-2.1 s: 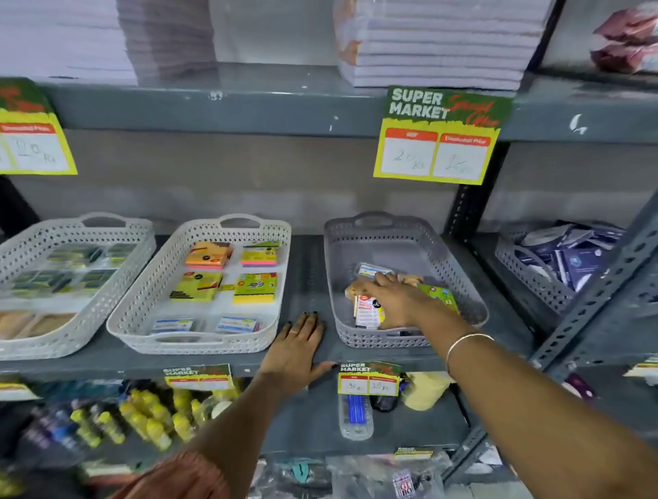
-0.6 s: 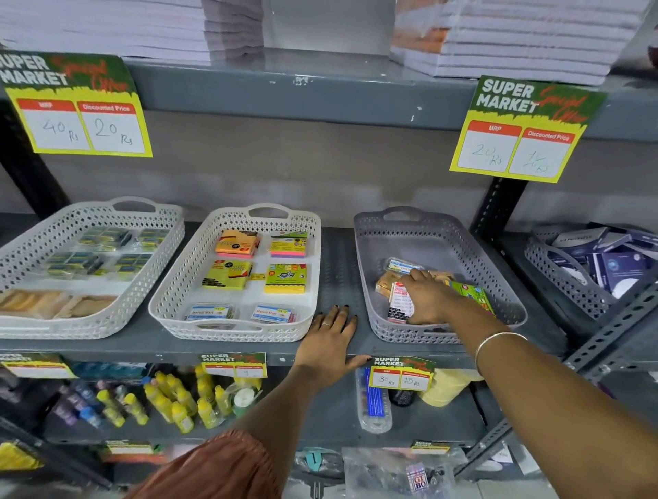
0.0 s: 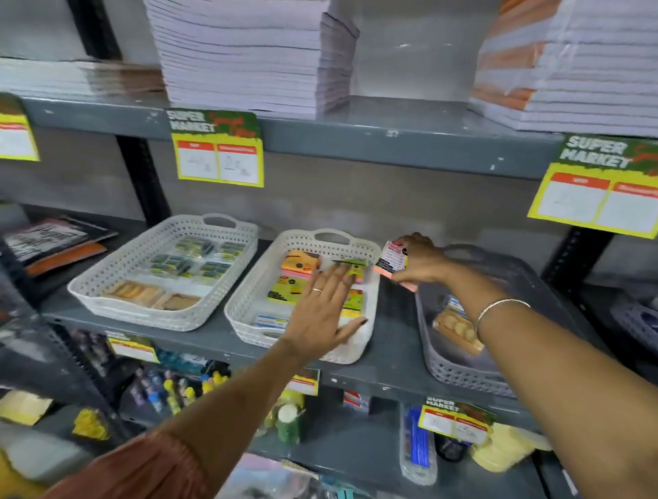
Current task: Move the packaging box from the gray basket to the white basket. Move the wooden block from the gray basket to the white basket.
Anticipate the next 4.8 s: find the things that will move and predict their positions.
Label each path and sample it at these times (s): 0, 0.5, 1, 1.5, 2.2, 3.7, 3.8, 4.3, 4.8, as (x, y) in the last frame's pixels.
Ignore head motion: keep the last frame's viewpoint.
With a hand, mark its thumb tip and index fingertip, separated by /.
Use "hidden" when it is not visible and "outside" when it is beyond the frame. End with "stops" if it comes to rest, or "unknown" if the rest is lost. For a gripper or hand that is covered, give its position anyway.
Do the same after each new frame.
pink sticky-note pack with printed label: (394, 261) (304, 256) (297, 273) (287, 284) (286, 287) stops
light wooden block pack: (458, 331) (458, 331) (458, 331) (458, 331) (458, 331) (468, 332) (466, 332) (454, 323) (423, 270)
left hand: (360, 310)/(343, 272) (221, 331)/(202, 315) (248, 351)/(238, 320) (249, 352)/(241, 320) (248, 353)/(242, 312) (419, 393)/(403, 347) (418, 393)/(402, 348) (416, 390)/(404, 346) (404, 402)/(399, 368)
right hand: (389, 279)/(394, 247) (305, 275)/(313, 237) (297, 289)/(304, 258) (285, 298)/(292, 268) (283, 302)/(288, 270) (493, 346)/(494, 328) (476, 347)/(481, 330) (460, 340)/(467, 315) (423, 284)/(438, 264)

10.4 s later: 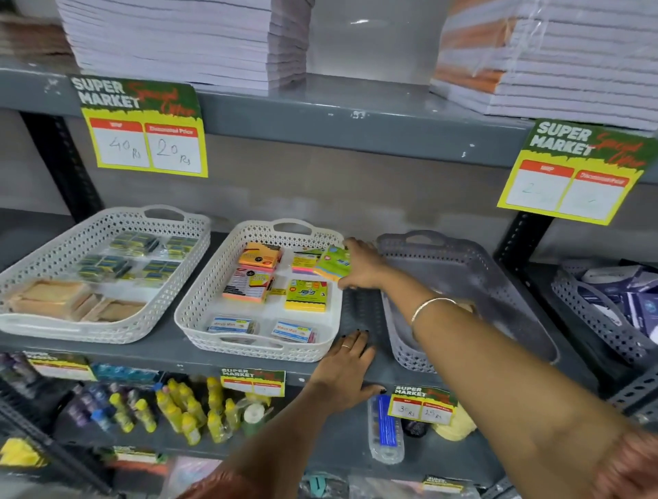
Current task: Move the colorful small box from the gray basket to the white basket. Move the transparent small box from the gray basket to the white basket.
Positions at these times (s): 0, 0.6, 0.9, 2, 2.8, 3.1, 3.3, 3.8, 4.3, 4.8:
green colorful sticky-note pack: (333, 263) (306, 287) stops
small transparent box with blue label: (428, 295) (428, 295) (428, 295) (415, 275) (289, 307) (291, 319) (289, 319) (289, 321) (297, 322) (297, 322)
left hand: (380, 381)/(374, 337) (381, 388)/(373, 348) (382, 386)/(374, 345) (376, 393)/(370, 353) (211, 374)/(183, 332) (211, 371)/(185, 330) (212, 370)/(186, 328) (212, 373)/(185, 331) (212, 372)/(182, 341) (207, 368)/(178, 344)
right hand: (337, 287)/(344, 246) (315, 309)/(303, 269) (316, 311)/(302, 269) (418, 284)/(430, 271) (299, 318)/(306, 308) (296, 333)/(304, 312) (294, 337)/(292, 304) (294, 336)/(287, 306) (389, 276)/(405, 259) unknown

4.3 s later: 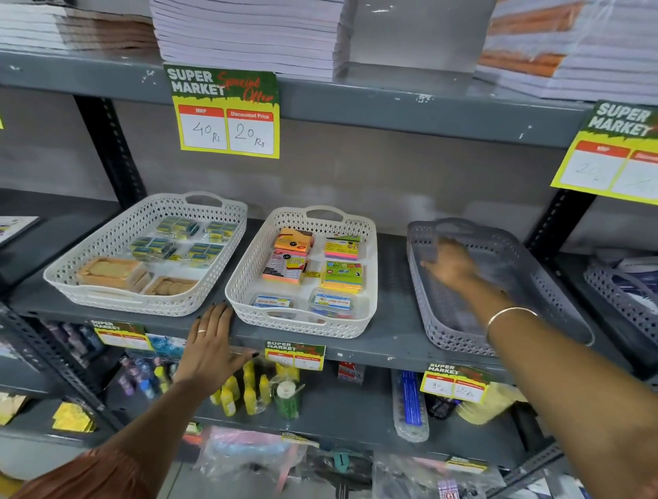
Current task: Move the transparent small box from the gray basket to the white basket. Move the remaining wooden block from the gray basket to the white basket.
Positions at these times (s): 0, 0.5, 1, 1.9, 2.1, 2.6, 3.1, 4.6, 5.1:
small transparent box with blue label: (517, 334) (517, 334) (500, 329) (270, 271) (265, 285) (272, 291) stops
wooden block pack with round pieces: (494, 302) (494, 302) (494, 302) (494, 302) (494, 302) (494, 302) hidden (305, 215) (154, 263)
left hand: (258, 344)/(227, 317) (253, 341)/(223, 319) (250, 341)/(227, 313) (250, 338)/(227, 310) (249, 338)/(227, 310) (252, 334)/(229, 313) (377, 397)/(372, 357) (228, 258)/(218, 236) (37, 279)/(36, 268)

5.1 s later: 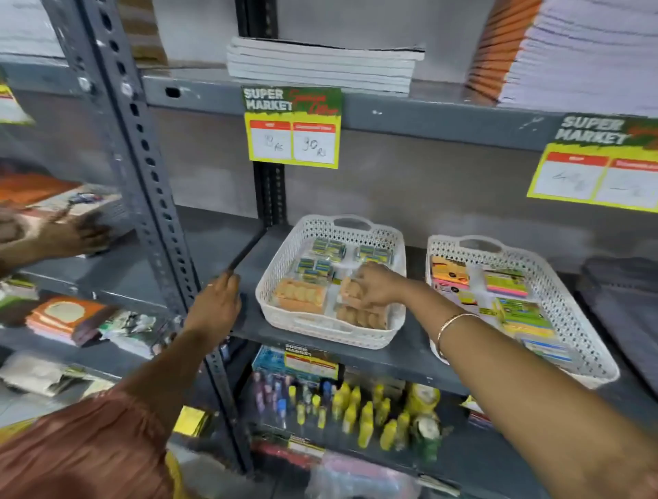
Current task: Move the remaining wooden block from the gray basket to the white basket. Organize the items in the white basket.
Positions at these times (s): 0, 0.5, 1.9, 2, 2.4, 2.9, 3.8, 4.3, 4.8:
light wooden block pack: (300, 295) (300, 295) (311, 297) stops
small transparent box with blue label: (545, 349) (545, 349) (545, 349) (545, 349) (545, 349) (531, 346) (530, 346) (525, 345) (540, 352)
wooden block pack with round pieces: (353, 291) (352, 306) (352, 305) (353, 305) (367, 307) stops
left hand: (240, 298)/(235, 287) (275, 337)/(261, 294) (301, 308)/(315, 283) (301, 309)/(317, 280) (411, 270)/(403, 242) (462, 339)/(467, 324) (467, 345)/(468, 326) (464, 348)/(470, 316) (472, 307)/(464, 281)
right hand: (357, 304)/(364, 290) (356, 326)/(354, 291) (356, 324)/(351, 296) (355, 324)/(351, 288) (486, 278)/(488, 279) (542, 370)/(520, 337) (543, 363)/(518, 326) (537, 363)/(513, 323) (534, 316)/(532, 295)

